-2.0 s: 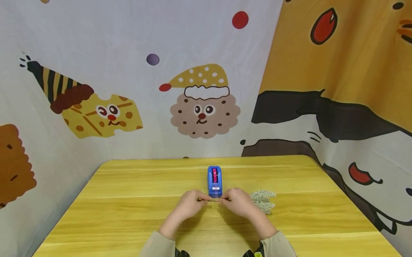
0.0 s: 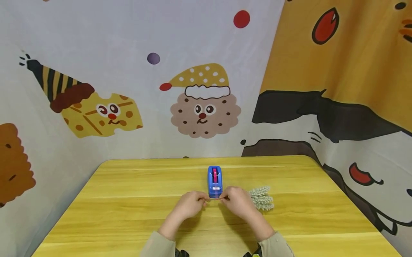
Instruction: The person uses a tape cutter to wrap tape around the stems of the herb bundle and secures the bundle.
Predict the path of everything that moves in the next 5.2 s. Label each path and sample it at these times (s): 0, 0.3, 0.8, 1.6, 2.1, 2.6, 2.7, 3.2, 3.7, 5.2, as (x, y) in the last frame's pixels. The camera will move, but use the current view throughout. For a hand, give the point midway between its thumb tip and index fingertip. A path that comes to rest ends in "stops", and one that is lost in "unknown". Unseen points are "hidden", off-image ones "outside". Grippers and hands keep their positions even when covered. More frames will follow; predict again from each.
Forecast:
left hand: (208, 201) (208, 201) (208, 198) (208, 200) (208, 198) (207, 198) (207, 198) (207, 198) (207, 197) (212, 172)

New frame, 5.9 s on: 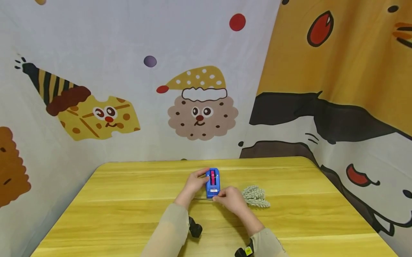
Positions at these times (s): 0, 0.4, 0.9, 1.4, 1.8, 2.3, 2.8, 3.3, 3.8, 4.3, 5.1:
left hand: (210, 174) (210, 174) (210, 174) (207, 187) (205, 194) (204, 194) (204, 192) stops
right hand: (216, 201) (214, 206) (215, 204) (218, 197) (218, 195) (217, 196) (218, 192) (216, 195) (216, 195) (215, 193) (215, 192)

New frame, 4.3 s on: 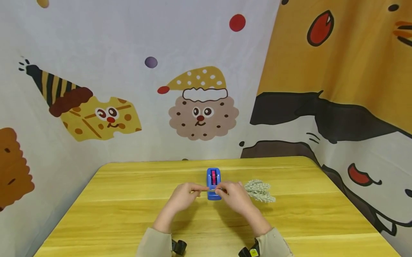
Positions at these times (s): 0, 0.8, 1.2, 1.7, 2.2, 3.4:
pale green herb bundle: (254, 191) (253, 191) (252, 191) (253, 191) (257, 190) (262, 214)
left hand: (206, 191) (205, 190) (205, 191) (205, 190) (206, 189) (198, 226)
right hand: (216, 192) (216, 191) (216, 195) (216, 193) (220, 193) (224, 222)

